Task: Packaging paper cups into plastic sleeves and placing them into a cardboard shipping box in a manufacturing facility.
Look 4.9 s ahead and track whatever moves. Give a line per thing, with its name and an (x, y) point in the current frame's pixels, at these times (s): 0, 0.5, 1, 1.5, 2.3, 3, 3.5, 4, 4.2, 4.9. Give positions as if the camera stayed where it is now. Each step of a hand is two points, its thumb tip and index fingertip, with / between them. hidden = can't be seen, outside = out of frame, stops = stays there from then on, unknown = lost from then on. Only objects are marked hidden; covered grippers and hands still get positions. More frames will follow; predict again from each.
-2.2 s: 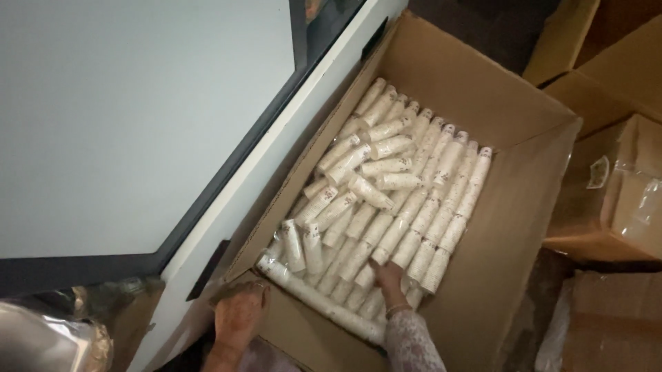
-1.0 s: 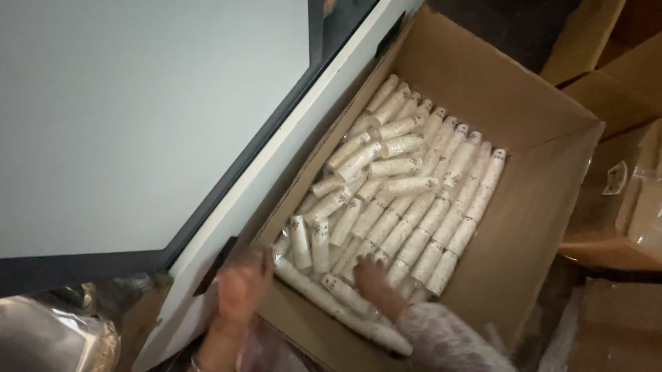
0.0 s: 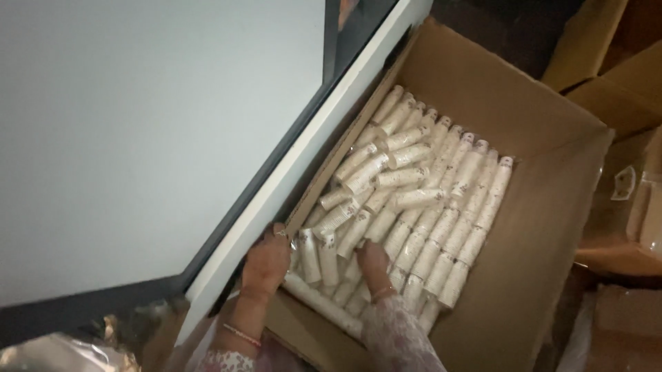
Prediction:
wrapped sleeve of paper cups: (419, 197) (420, 197) (334, 317) hidden hidden hidden hidden hidden hidden hidden
wrapped sleeve of paper cups: (401, 178) (401, 178) (401, 178) (401, 178) (401, 178) (401, 178) (401, 178) (401, 178) (405, 181) (408, 206)
wrapped sleeve of paper cups: (365, 174) (365, 174) (365, 174) (365, 174) (365, 174) (365, 174) (365, 174) (372, 157) (371, 194) (439, 200)
wrapped sleeve of paper cups: (336, 217) (336, 217) (336, 217) (336, 217) (330, 217) (327, 230) hidden hidden hidden hidden
wrapped sleeve of paper cups: (355, 162) (355, 162) (355, 162) (355, 162) (355, 162) (355, 162) (355, 162) (366, 142) stops
right hand: (348, 251)/(358, 256) (386, 217)/(391, 215) (384, 262)/(376, 246) (339, 294)/(333, 278) (328, 228)/(324, 217) (329, 283)/(324, 275) (344, 239)/(328, 226) (347, 171)/(347, 158) (356, 189)/(356, 177) (345, 214)/(349, 197)

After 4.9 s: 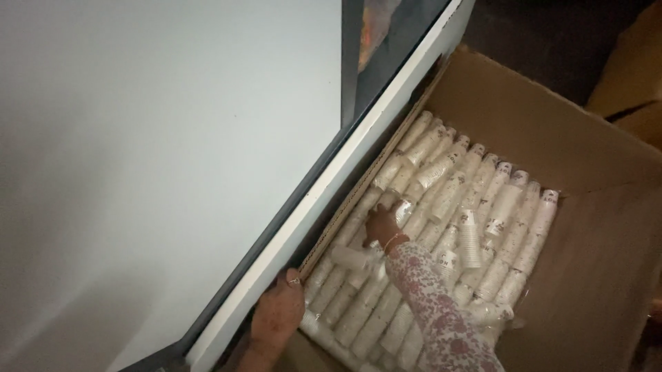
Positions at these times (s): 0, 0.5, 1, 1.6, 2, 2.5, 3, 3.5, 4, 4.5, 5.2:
wrapped sleeve of paper cups: (446, 267) (446, 267) (446, 267) (446, 267) (446, 267) (446, 267) (446, 267) (446, 267) (405, 262) (344, 245) (348, 228)
wrapped sleeve of paper cups: (447, 198) (447, 198) (447, 198) (447, 198) (447, 198) (447, 198) (447, 198) (447, 198) (447, 198) (447, 198) (425, 212)
wrapped sleeve of paper cups: (470, 240) (470, 240) (470, 240) (470, 240) (470, 240) (470, 240) (457, 234) (360, 246) (366, 231) stops
wrapped sleeve of paper cups: (388, 173) (388, 173) (388, 173) (388, 171) (373, 192) stops
left hand: (296, 281)/(291, 284) (296, 286)/(291, 285) (294, 284)/(291, 281) (297, 286)/(293, 286) (298, 282)/(294, 282) (298, 271)/(292, 273) stops
right hand: (365, 242)/(369, 224) (379, 212)/(371, 202) (342, 303)/(319, 291) (369, 185)/(381, 191) (359, 214)/(356, 197) (373, 253)/(366, 238) (439, 250)/(463, 243) (351, 249)/(356, 247) (381, 232)/(394, 241) (341, 232)/(339, 238) (398, 239)/(401, 232)

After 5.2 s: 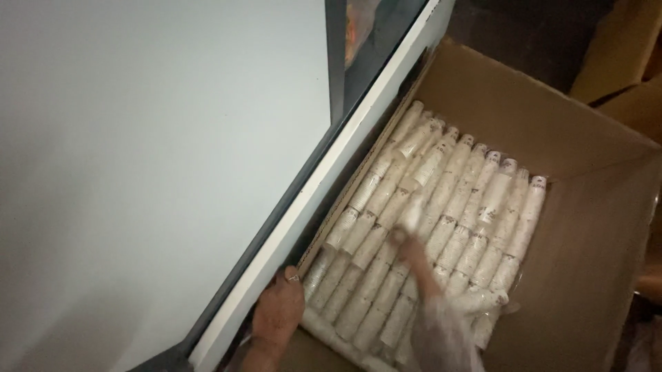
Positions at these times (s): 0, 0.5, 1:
wrapped sleeve of paper cups: (411, 214) (349, 284) hidden
right hand: (390, 241)/(394, 234) (334, 280)/(340, 270) (420, 179)/(419, 174)

